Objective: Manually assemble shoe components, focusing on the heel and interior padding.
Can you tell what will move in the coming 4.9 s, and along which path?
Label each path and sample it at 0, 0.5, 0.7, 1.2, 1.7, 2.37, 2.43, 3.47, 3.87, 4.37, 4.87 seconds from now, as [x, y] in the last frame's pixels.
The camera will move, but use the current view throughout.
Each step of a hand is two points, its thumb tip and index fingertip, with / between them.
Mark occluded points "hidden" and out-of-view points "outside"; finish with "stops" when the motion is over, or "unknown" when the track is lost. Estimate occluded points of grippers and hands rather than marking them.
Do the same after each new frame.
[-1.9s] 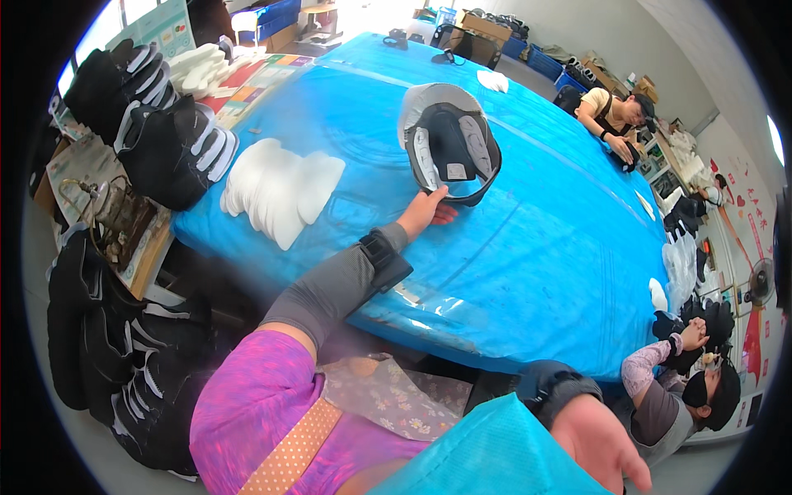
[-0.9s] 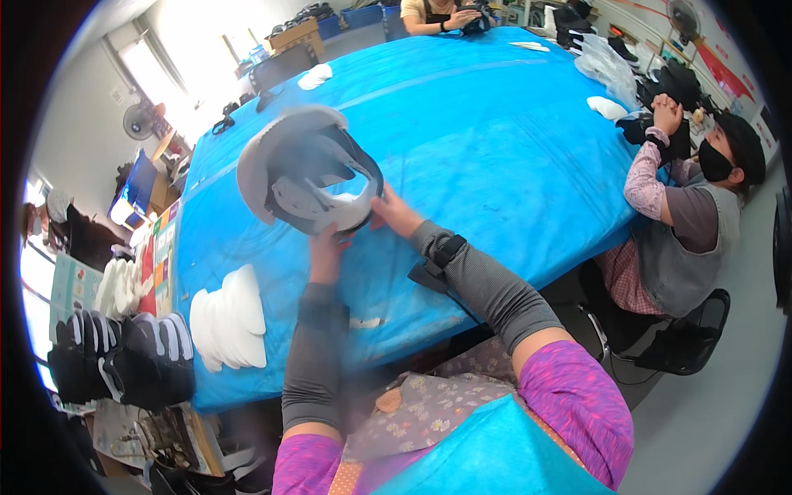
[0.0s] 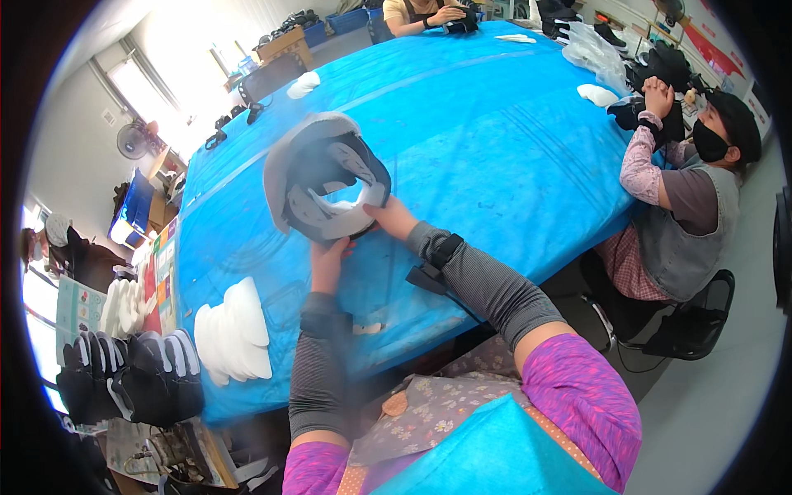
black and grey shoe upper with white heel pad: [328, 177] [329, 178] [328, 179] [336, 175] [344, 169] [342, 169] [343, 168] [335, 173] stops

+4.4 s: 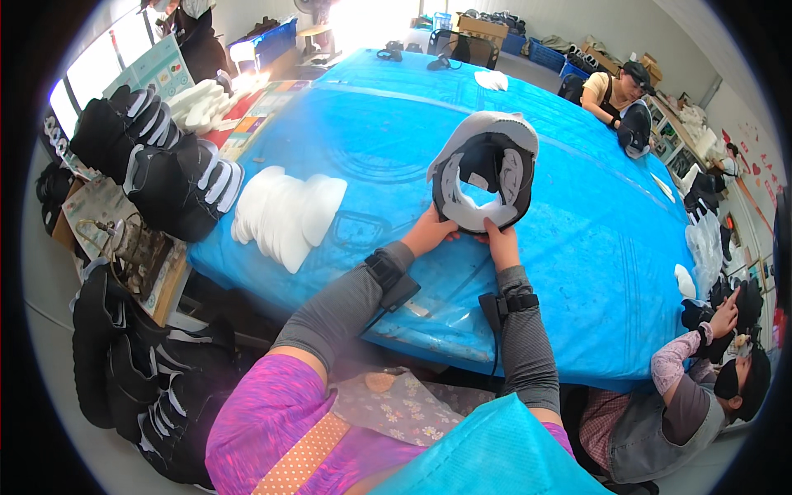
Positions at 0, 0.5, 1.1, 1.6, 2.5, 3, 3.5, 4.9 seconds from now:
black and grey shoe upper with white heel pad: [484, 172] [484, 172] [484, 171] [482, 171] [480, 168] [479, 167] [480, 167] [439, 208]
left hand: [457, 225]/[453, 201] [455, 221]/[457, 208] [454, 221]/[456, 207] [454, 218]/[454, 206] [454, 223]/[454, 206] [455, 226]/[455, 205] [459, 229]/[455, 207] [451, 206]/[467, 225]

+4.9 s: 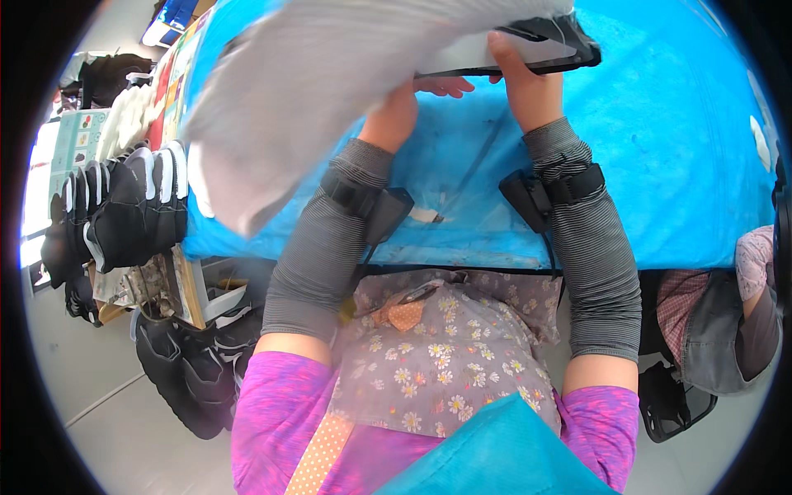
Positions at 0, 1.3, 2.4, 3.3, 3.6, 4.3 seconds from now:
black and grey shoe upper with white heel pad: [396, 56] [456, 66] [583, 92] [564, 116] [561, 117] [556, 124]
left hand: [403, 47]/[458, 63] [425, 39]/[419, 15] [428, 92]/[436, 16] [423, 63]/[422, 38] [389, 45]/[389, 30] [388, 47]/[420, 28]
right hand: [489, 43]/[489, 40] [572, 42]/[572, 30] [482, 43]/[503, 7] [455, 65]/[455, 48] [452, 69]/[463, 64] [462, 60]/[475, 57]

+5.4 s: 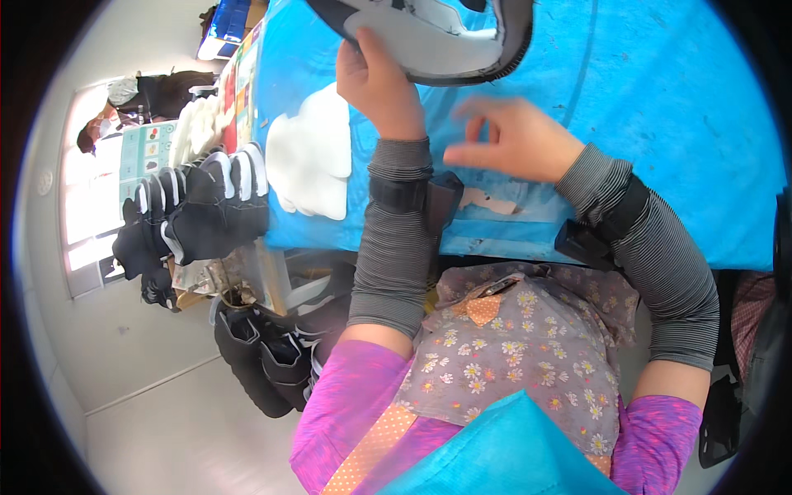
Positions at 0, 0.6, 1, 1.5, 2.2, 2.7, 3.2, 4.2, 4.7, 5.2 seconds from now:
black and grey shoe upper with white heel pad: [431, 35] [401, 44] [379, 52] [373, 48] [404, 54] [381, 32] [414, 39] [386, 44] [388, 40] [404, 39]
left hand: [375, 30]/[389, 30] [451, 29]/[459, 35] [471, 32]/[501, 54] [494, 43]/[505, 60] [490, 38]/[503, 62] [487, 37]/[497, 64] [499, 40]/[511, 69] [455, 33]/[468, 45] [437, 27]/[449, 38] [437, 30]/[457, 39]
right hand: [459, 173]/[468, 133] [544, 13]/[538, 15] [535, 16]/[524, 22] [528, 19]/[540, 50] [523, 30]/[523, 54] [528, 23]/[529, 60] [524, 28]/[525, 67] [518, 31]/[511, 39] [519, 32]/[519, 38] [524, 35]/[525, 46]

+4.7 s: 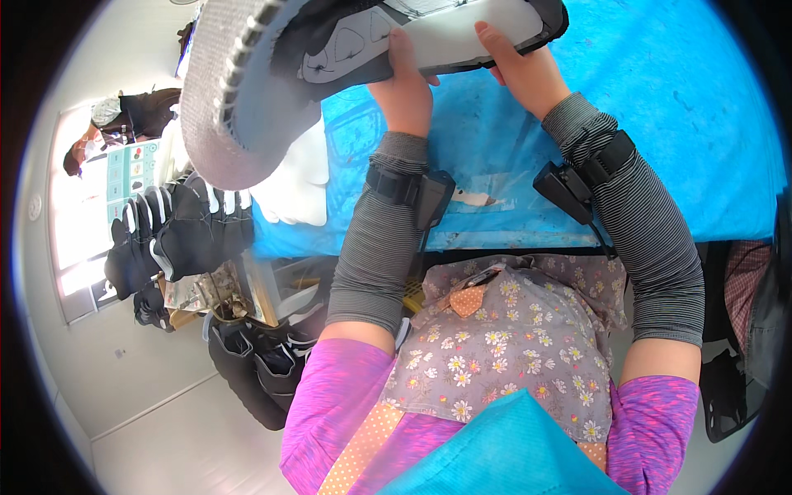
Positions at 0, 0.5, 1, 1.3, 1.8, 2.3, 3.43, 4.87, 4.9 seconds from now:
black and grey shoe upper with white heel pad: [353, 49] [368, 47] [393, 48] [462, 74] [378, 38] [368, 30] outside outside outside
left hand: [398, 32]/[412, 42] [398, 35]/[419, 42] [425, 37]/[446, 52] [437, 36]/[460, 59] [431, 34]/[460, 54] [442, 39]/[463, 59] [437, 58]/[400, 6] [423, 42]/[395, 16] [423, 41]/[395, 16]
right hand: [479, 29]/[481, 36] [484, 31]/[488, 43] [482, 32]/[494, 66] [473, 43]/[488, 71] [486, 24]/[495, 66] [485, 23]/[494, 62] [489, 37]/[505, 71] [492, 38]/[502, 61] [491, 38]/[502, 60]

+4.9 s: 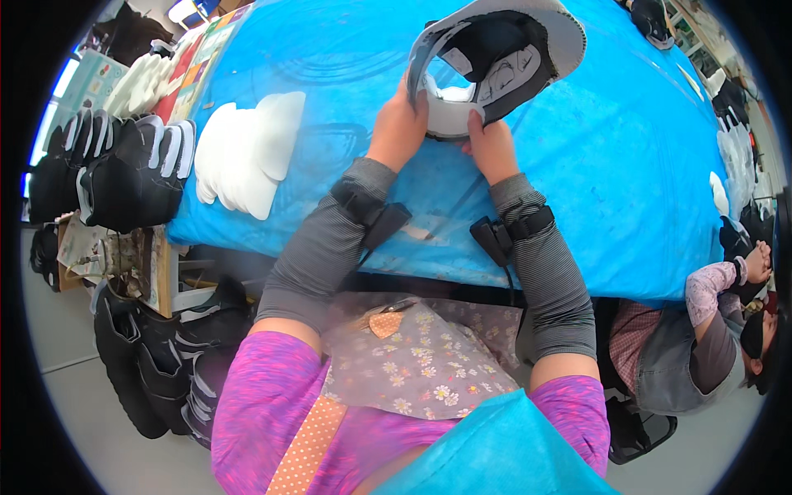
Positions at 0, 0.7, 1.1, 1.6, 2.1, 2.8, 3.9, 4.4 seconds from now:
black and grey shoe upper with white heel pad: [490, 64] [469, 69] [461, 66] [484, 73] [427, 50] [413, 53] [435, 63] [427, 66]
left hand: [424, 97]/[414, 68] [421, 95]/[417, 79] [420, 94]/[416, 88] [428, 103]/[416, 72] [429, 94]/[430, 105] [441, 101]/[442, 114] [409, 87]/[422, 99] [414, 96]/[422, 108]
right hand: [471, 115]/[468, 133] [470, 116]/[468, 131] [468, 116]/[464, 125] [465, 118]/[468, 122] [483, 108]/[494, 102] [490, 108]/[508, 93] [501, 106]/[525, 89] [500, 105]/[524, 88]

